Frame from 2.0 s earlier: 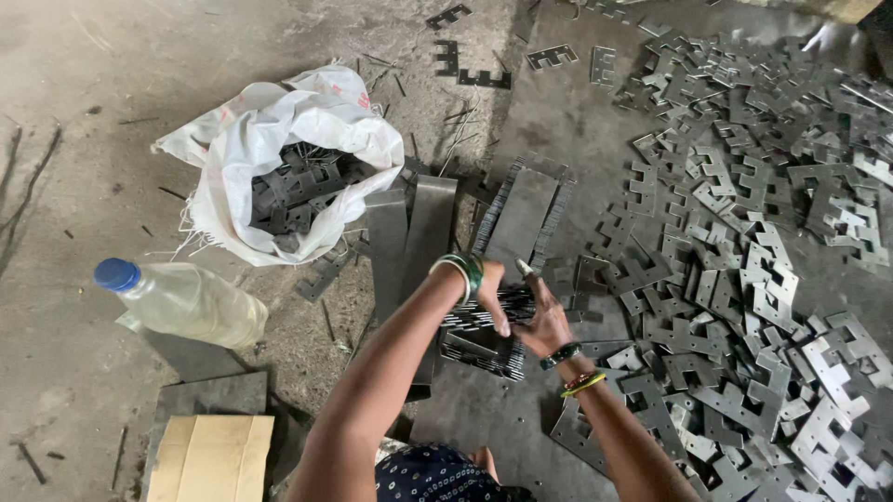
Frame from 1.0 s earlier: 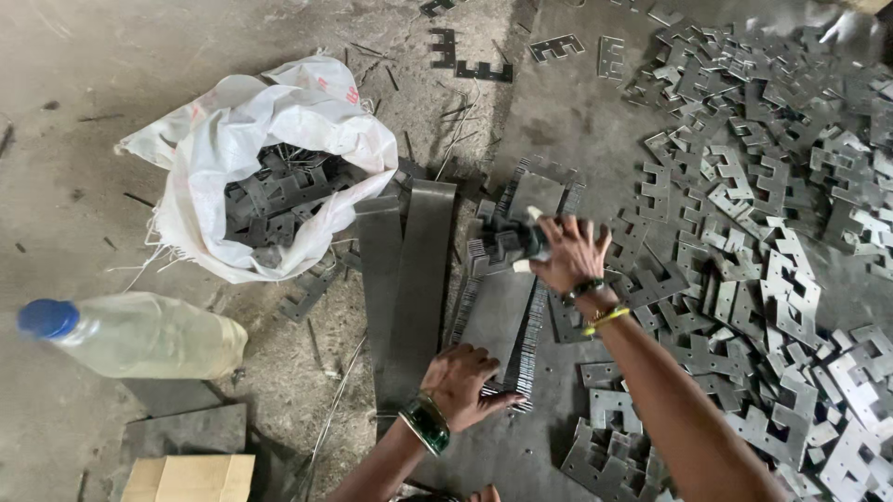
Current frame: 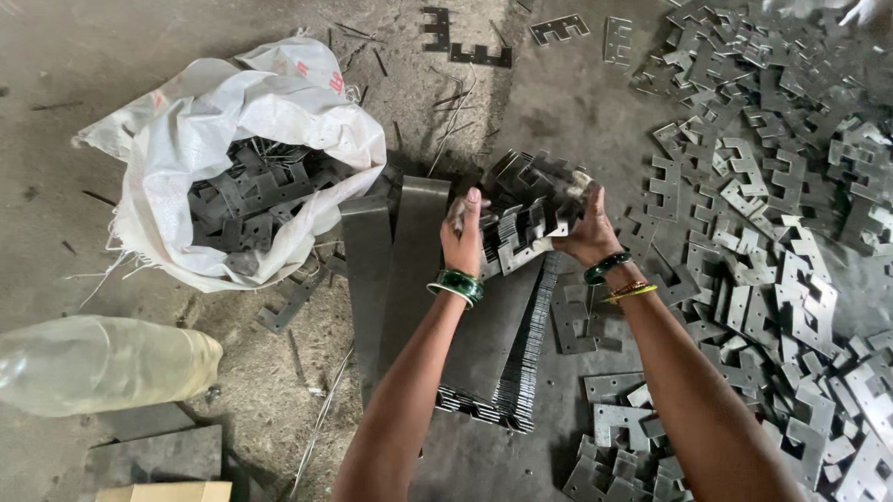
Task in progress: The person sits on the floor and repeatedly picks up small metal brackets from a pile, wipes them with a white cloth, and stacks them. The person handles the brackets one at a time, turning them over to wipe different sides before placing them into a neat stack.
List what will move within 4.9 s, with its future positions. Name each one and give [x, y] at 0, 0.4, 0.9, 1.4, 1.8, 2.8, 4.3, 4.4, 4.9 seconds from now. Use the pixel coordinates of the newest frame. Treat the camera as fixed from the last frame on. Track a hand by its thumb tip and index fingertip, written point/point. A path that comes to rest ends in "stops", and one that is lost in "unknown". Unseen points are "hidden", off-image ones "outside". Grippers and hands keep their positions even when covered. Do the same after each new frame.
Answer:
stack of E-shaped metal plates: [527, 216] [521, 226] [516, 235] [522, 238] [523, 264] [523, 272] [534, 184] stops
left hand: [471, 197]/[482, 205] [512, 271]/[484, 228] [508, 282]/[485, 238] [513, 290]/[508, 258] [516, 283]/[494, 226] [496, 262]/[487, 221] [491, 405]/[492, 392] [494, 415]/[497, 390] [584, 467]/[567, 398]
right hand: [543, 233]/[588, 181] [549, 253]/[571, 194] [544, 212]/[561, 197] [544, 235]/[548, 198] [552, 255]/[551, 233] [510, 310]/[582, 249] [600, 421]/[609, 357] [603, 486]/[612, 414] outside/[600, 496]

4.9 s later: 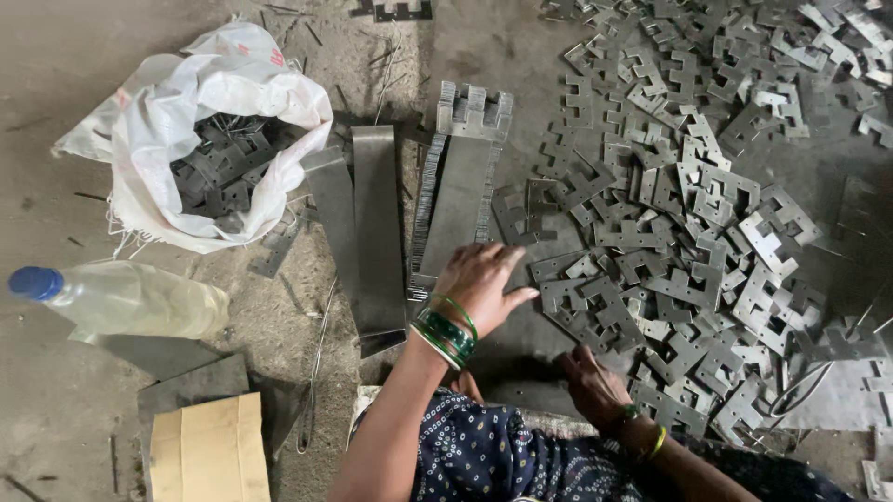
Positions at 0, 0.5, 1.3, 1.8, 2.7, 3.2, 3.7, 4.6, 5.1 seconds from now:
stack of E-shaped metal plates: hidden hidden hidden [551, 285] [572, 294] [581, 305] [563, 292] stops
left hand: [528, 305]/[511, 259] [485, 305]/[469, 289] [574, 271]/[571, 266] [552, 258]/[552, 259] [576, 276]/[557, 260] [562, 253]/[560, 257] [576, 262]/[578, 260] [573, 257]/[568, 254] [560, 247]/[558, 247]
right hand: [569, 380]/[563, 362] [503, 145]/[498, 115] [608, 302]/[629, 287] [599, 298]/[592, 264] [579, 351]/[600, 326] [662, 318]/[662, 286] [647, 337]/[640, 308] [654, 302]/[633, 283] [641, 290]/[636, 268]

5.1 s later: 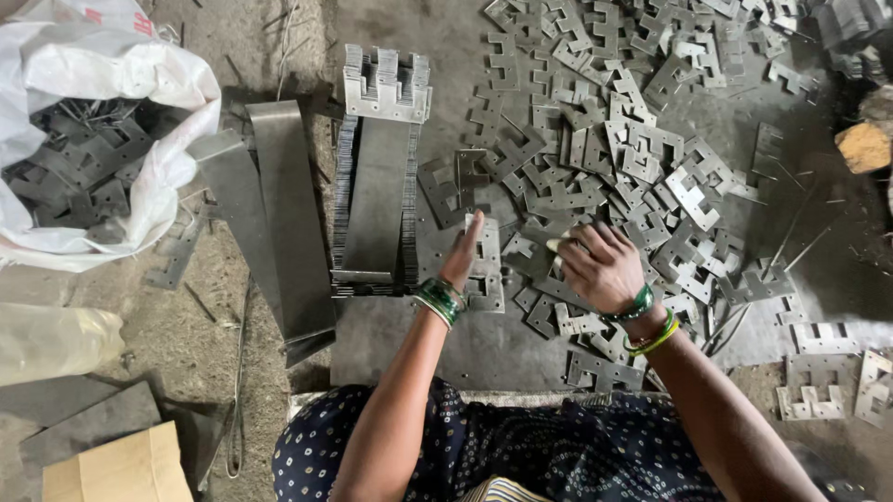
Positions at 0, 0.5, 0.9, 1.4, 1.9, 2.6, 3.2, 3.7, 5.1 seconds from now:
stack of E-shaped metal plates: [483, 265] [487, 266] [493, 267] [491, 267] [497, 268] [502, 277] [501, 280] [498, 271] [488, 260]
left hand: [480, 222]/[479, 220] [496, 241]/[492, 237] [472, 240]/[464, 216] [447, 222]/[471, 221] [470, 222]/[476, 219] [489, 234]/[499, 236] [489, 245]/[501, 238] [498, 246]/[503, 238] [489, 250]/[496, 246]
right hand: [563, 258]/[557, 238] [572, 283]/[574, 268] [568, 272]/[583, 254] [565, 272]/[579, 254] [594, 301]/[610, 281] [591, 296]/[578, 270] [588, 295]/[583, 267] [593, 272]/[587, 253] [575, 241]/[568, 225]

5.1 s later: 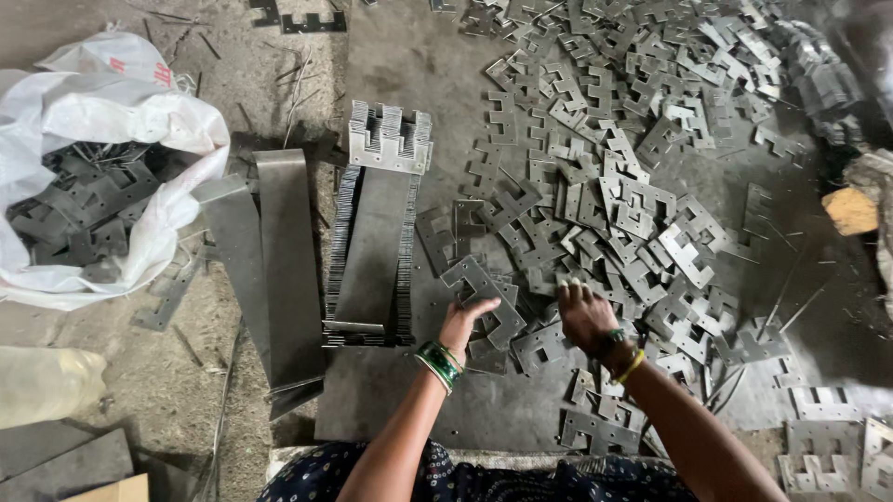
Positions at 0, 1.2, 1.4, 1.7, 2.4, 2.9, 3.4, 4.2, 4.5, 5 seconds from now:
stack of E-shaped metal plates: [486, 312] [489, 318] [481, 319] [479, 322] [482, 313] [480, 320] [475, 309] [478, 310] [470, 303] [466, 305]
left hand: [486, 303]/[493, 299] [488, 290]/[491, 288] [485, 296]/[493, 287] [458, 287]/[490, 283] [474, 288]/[487, 289] [466, 286]/[477, 277] [458, 275]/[477, 273] [463, 280]/[472, 275] [458, 278]/[464, 275] [466, 291]/[471, 284]
right hand: [570, 294]/[563, 278] [569, 305]/[560, 276] [562, 286]/[538, 265] [554, 284]/[540, 263] [574, 298]/[568, 280] [562, 278]/[534, 266] [528, 296]/[534, 269] [530, 336]/[517, 310] [554, 282]/[554, 257] [504, 282]/[492, 273]

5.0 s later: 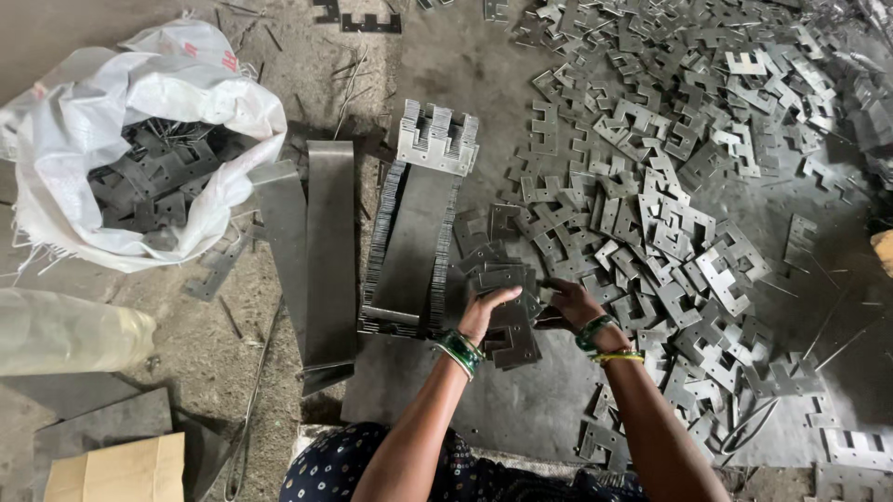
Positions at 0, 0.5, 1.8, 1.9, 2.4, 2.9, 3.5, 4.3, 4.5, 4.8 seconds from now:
stack of E-shaped metal plates: [508, 310] [512, 310] [452, 265] [450, 260] [416, 268] [425, 259] [447, 151] stops
left hand: [510, 294]/[516, 289] [508, 290]/[516, 288] [427, 297]/[438, 253] [425, 296]/[425, 249] [338, 227]/[378, 220] [354, 228]/[380, 223] [437, 286]/[396, 206] [592, 317]/[556, 251] [577, 331]/[558, 300] [578, 334]/[569, 314]
right hand: [548, 292]/[536, 283] [515, 297]/[505, 290] [439, 291]/[475, 215] [434, 295]/[466, 216] [421, 308]/[458, 229] [416, 309]/[444, 244] [451, 184]/[451, 139] [733, 426]/[746, 421] [695, 441]/[722, 445] [649, 407]/[674, 411]

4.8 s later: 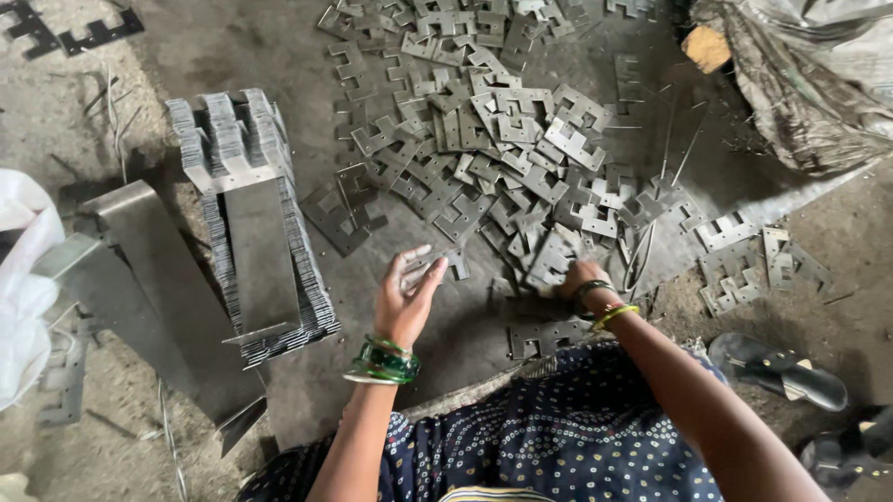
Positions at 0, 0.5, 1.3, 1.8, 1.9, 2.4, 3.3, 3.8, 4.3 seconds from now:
left hand: [440, 267]/[429, 251] [427, 251]/[418, 243] [425, 247]/[427, 253] [401, 243]/[409, 245] [407, 245]/[410, 249] [404, 249]/[413, 254] [381, 236]/[396, 235] [417, 256]/[416, 252] [369, 243]/[377, 234]
right hand: [553, 287]/[574, 280] [531, 305]/[523, 291] [489, 314]/[511, 276] [486, 242]/[480, 213] [476, 217]/[482, 191] [485, 214]/[473, 195] [469, 246]/[460, 215] [478, 277]/[496, 250] [486, 238]/[489, 210]

